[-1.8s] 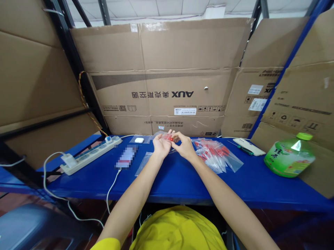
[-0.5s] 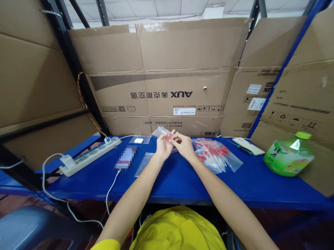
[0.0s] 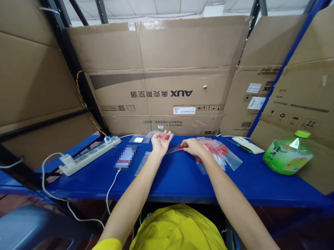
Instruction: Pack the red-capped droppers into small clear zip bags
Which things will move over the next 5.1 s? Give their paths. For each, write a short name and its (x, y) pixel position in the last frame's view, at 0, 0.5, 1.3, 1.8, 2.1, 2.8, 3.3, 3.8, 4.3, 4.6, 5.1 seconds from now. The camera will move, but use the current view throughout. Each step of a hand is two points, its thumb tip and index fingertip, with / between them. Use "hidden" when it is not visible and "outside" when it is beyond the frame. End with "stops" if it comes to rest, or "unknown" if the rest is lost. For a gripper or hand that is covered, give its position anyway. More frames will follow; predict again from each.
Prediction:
small clear zip bag: (159, 137) (152, 132) (155, 132) (153, 133) (154, 131) (153, 128) (154, 129) (167, 139) (185, 142) (179, 141) (182, 140)
red-capped dropper: (178, 147) (177, 137) (172, 136) (174, 134) (178, 130) (179, 132) (179, 151) (181, 149) hidden hidden hidden
left hand: (162, 134)/(162, 130) (154, 131)/(155, 126) (158, 131)/(158, 129) (155, 130)/(156, 128) (156, 129)/(157, 127) (161, 129)/(159, 118) (155, 127)/(156, 120) (169, 133)/(173, 133) (176, 129)/(179, 134) (173, 128)/(172, 135) (175, 130)/(174, 133)
right hand: (184, 148)/(181, 147) (183, 139)/(182, 138) (176, 139)/(177, 139) (179, 135)/(181, 135) (183, 133)/(185, 133) (184, 135)/(187, 135) (185, 150)/(187, 149) (177, 137)/(177, 138) (187, 126)/(190, 131) (183, 130)/(187, 134) (186, 129)/(187, 131)

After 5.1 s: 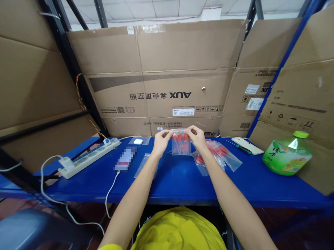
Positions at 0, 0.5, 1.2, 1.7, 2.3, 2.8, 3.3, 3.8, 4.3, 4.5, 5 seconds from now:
small clear zip bag: (181, 142) (178, 147) (177, 144) (177, 144) (176, 143) (177, 141) (178, 142) (196, 149) (213, 148) (216, 152) (216, 152)
small clear zip bag: (142, 166) (142, 166) (142, 166) (142, 166) (142, 166) (142, 166) (142, 166) (142, 166) (150, 167) (151, 166) (151, 163)
left hand: (174, 131)/(173, 134) (179, 136)/(179, 137) (178, 133)/(177, 137) (178, 134)/(177, 137) (178, 134)/(176, 135) (177, 133)/(175, 136) (176, 131)/(175, 134) (175, 143)/(177, 140) (153, 164)/(156, 157) (155, 164)/(159, 162) (160, 163)/(159, 157)
right hand: (185, 130)/(186, 132) (180, 136)/(180, 137) (179, 136)/(180, 139) (180, 135)/(181, 139) (180, 135)/(181, 138) (180, 134)/(182, 136) (181, 133)/(183, 136) (198, 141)/(208, 146) (216, 140)/(218, 139) (195, 135)/(196, 137) (173, 150)/(173, 151)

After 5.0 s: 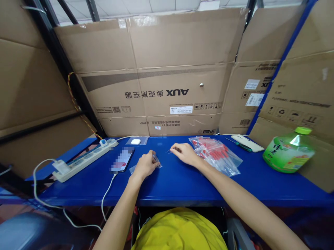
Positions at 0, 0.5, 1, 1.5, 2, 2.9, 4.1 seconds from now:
small clear zip bag: (148, 165) (162, 150) (162, 152) (161, 152) (166, 147) (166, 128) (155, 138)
left hand: (157, 164)/(157, 157) (168, 153)/(167, 152) (167, 150)/(165, 154) (168, 149)/(166, 155) (165, 149)/(163, 155) (158, 121)/(165, 119) (150, 131)/(155, 131)
right hand: (171, 150)/(171, 151) (167, 151)/(167, 154) (167, 154)/(166, 155) (166, 152)/(169, 154) (173, 143)/(175, 146) (169, 135)/(171, 135) (184, 150)/(184, 148)

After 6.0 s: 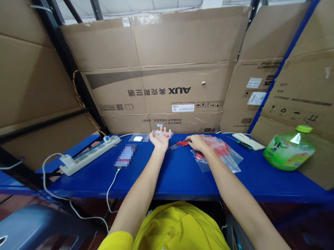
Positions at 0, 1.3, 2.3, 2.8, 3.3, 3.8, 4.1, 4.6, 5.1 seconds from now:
red-capped dropper: (182, 143) (169, 137) hidden hidden hidden hidden hidden hidden hidden
red-capped dropper: (179, 145) (179, 145) (180, 143) (178, 135) (170, 139) hidden hidden hidden hidden
red-capped dropper: hidden hidden (176, 145) (176, 145) (176, 145) (176, 145) (179, 144) (177, 135) (169, 136)
left hand: (154, 131)/(157, 130) (154, 131)/(158, 129) (153, 131)/(155, 129) (151, 132)/(153, 130) (164, 132)/(165, 130) (161, 129)/(164, 126) (155, 129)/(159, 125) (150, 129)/(153, 126) (162, 131)/(164, 124)
right hand: (189, 143)/(185, 141) (175, 138)/(174, 138) (187, 141)/(185, 142) (181, 135)/(180, 137) (174, 140)/(171, 140) (185, 143)/(182, 138) (185, 143)/(184, 143) (183, 138)/(181, 138) (173, 137)/(171, 137)

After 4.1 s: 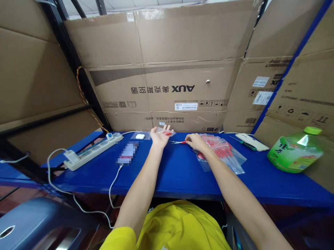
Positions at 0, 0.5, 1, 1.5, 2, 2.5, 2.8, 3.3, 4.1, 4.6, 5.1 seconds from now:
small clear zip bag: (163, 132) (157, 131) (164, 130) (168, 130) (168, 130) (166, 132) (165, 131) (153, 132) (164, 131) (169, 132) (190, 134)
red-capped dropper: (181, 142) (180, 134) (172, 134) (173, 134) hidden hidden hidden hidden hidden hidden hidden
red-capped dropper: (178, 142) (178, 142) (178, 142) (178, 142) (178, 142) (178, 142) (179, 143) (178, 132) (172, 136) (173, 135) hidden
left hand: (158, 127)/(162, 123) (153, 127)/(155, 123) (164, 129)/(166, 122) (168, 129)/(169, 123) (168, 128)/(169, 121) (161, 128)/(163, 123) (158, 127)/(161, 123) (144, 129)/(146, 122) (164, 128)/(164, 122) (163, 128)/(167, 122) (175, 125)/(178, 129)
right hand: (187, 141)/(186, 142) (186, 137)/(184, 136) (176, 135)/(174, 135) (176, 136)/(176, 136) (173, 139)/(173, 136) (180, 138)/(178, 137) (183, 147)/(184, 146) (184, 135)/(184, 134) (173, 139)/(174, 138) (175, 140)/(173, 136) (193, 120)/(194, 121)

